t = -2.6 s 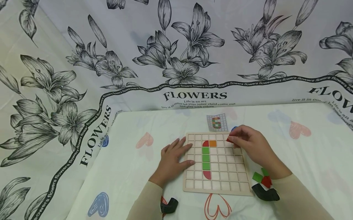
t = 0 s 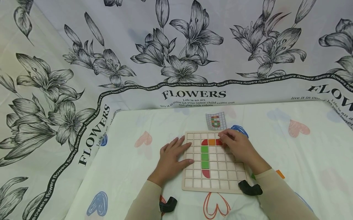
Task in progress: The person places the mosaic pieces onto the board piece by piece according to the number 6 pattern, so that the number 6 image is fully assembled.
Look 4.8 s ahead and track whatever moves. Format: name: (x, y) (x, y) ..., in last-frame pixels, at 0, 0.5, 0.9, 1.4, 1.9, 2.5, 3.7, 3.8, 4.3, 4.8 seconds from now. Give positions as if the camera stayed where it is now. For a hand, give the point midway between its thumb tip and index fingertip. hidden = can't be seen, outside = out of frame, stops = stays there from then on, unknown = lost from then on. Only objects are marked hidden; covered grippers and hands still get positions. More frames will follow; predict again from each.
green square mosaic tile: (253, 176) (253, 176) (253, 176) (253, 176) (253, 176) (253, 176) (256, 173) (255, 172) (257, 167) (259, 163)
right hand: (216, 135) (221, 127) (223, 124) (230, 124) (242, 129) (252, 144) (249, 170) (249, 170) (252, 168) (251, 165)

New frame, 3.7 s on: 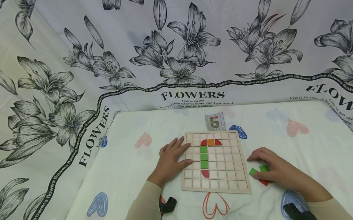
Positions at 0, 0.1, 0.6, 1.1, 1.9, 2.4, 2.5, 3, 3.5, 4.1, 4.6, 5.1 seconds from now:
green square mosaic tile: (254, 172) (253, 172) (255, 166) (257, 162) (257, 157) (253, 158) (252, 158) (246, 159) (236, 158) (223, 155) (216, 152) (213, 153)
right hand: (247, 170) (248, 170) (250, 167) (250, 164) (253, 156) (250, 158) (249, 159) (244, 159) (232, 158) (219, 154) (212, 152) (209, 152)

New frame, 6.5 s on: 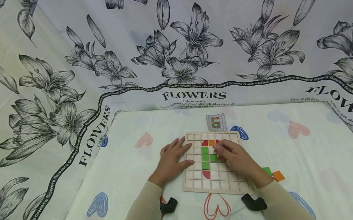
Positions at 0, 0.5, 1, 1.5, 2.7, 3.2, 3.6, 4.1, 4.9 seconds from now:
red quarter-circle mosaic tile: (265, 182) (265, 182) (265, 182) (265, 182) (265, 182) (266, 180) (262, 174) (260, 168) (261, 167)
right hand: (211, 148) (216, 142) (220, 137) (229, 134) (253, 152) (256, 175) (258, 176) (257, 169) (259, 167)

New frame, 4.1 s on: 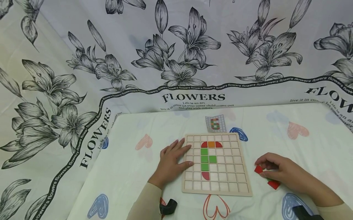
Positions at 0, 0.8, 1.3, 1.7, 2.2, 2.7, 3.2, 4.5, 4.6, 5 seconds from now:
red quarter-circle mosaic tile: (259, 169) (259, 168) (260, 166) (260, 164) (257, 163) (251, 164) (239, 163) (222, 156) stops
right hand: (256, 170) (258, 168) (257, 166) (257, 163) (255, 163) (249, 163) (236, 163) (218, 155) (218, 156) (217, 158)

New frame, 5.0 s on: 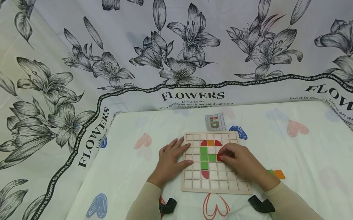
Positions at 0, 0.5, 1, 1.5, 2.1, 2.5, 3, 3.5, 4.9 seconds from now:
right hand: (217, 157) (216, 156) (216, 151) (220, 145) (231, 135) (238, 136) (251, 144) (260, 151) (263, 171)

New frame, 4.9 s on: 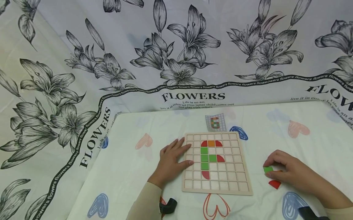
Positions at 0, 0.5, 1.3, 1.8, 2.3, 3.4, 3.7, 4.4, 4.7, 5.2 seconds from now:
green square mosaic tile: (268, 169) (269, 167) (268, 165) (265, 165) (258, 169) (233, 171) (224, 172) (214, 175) stops
right hand: (264, 172) (263, 170) (263, 164) (262, 164) (256, 168) (230, 172) (221, 172) (211, 173) stops

